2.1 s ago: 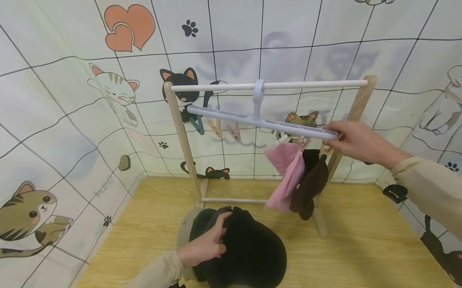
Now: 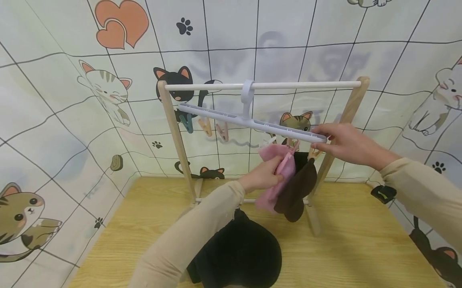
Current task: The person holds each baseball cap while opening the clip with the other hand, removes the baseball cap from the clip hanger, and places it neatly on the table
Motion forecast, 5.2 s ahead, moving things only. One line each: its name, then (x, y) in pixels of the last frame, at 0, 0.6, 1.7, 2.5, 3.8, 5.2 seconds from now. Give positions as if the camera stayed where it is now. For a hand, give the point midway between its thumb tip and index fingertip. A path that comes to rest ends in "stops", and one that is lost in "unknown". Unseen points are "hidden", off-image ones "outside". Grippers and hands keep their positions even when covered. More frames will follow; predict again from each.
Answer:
pink baseball cap: (278, 176) (276, 182) (277, 193) (280, 198) (266, 219) (266, 252)
lavender clip hanger: (246, 122) (246, 122) (253, 124) (253, 124) (254, 115) (261, 118)
left hand: (288, 170) (284, 171) (289, 174) (286, 183) (268, 190) (251, 240)
right hand: (314, 143) (314, 141) (305, 143) (300, 141) (303, 139) (318, 150)

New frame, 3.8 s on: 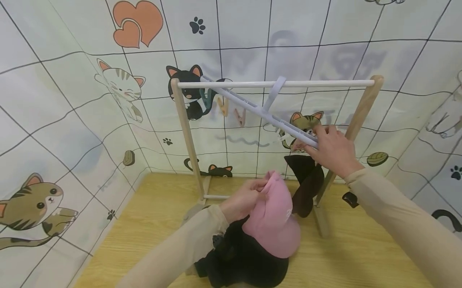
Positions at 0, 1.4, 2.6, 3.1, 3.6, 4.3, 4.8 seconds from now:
pink baseball cap: (274, 218) (273, 251) (276, 252) (276, 251) (273, 254) stops
brown baseball cap: (307, 182) (307, 182) (307, 182) (307, 182) (307, 182) (297, 197) (297, 200)
lavender clip hanger: (264, 114) (271, 117) (268, 120) (264, 121) (260, 121) stops
left hand: (276, 190) (258, 238) (245, 220) (259, 208) (292, 196) (307, 187) (307, 187)
right hand: (314, 139) (328, 151) (342, 141) (338, 146) (330, 150) (320, 157) (325, 164)

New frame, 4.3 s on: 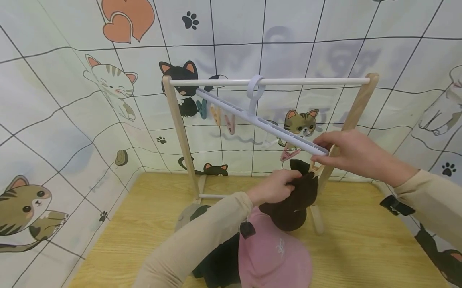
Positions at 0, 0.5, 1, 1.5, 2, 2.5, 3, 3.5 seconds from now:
brown baseball cap: (295, 198) (295, 201) (294, 202) (295, 204) (297, 208) (297, 231) (292, 233) (297, 238)
left hand: (303, 185) (303, 185) (303, 184) (302, 186) (304, 187) (307, 203) (300, 206) (295, 216)

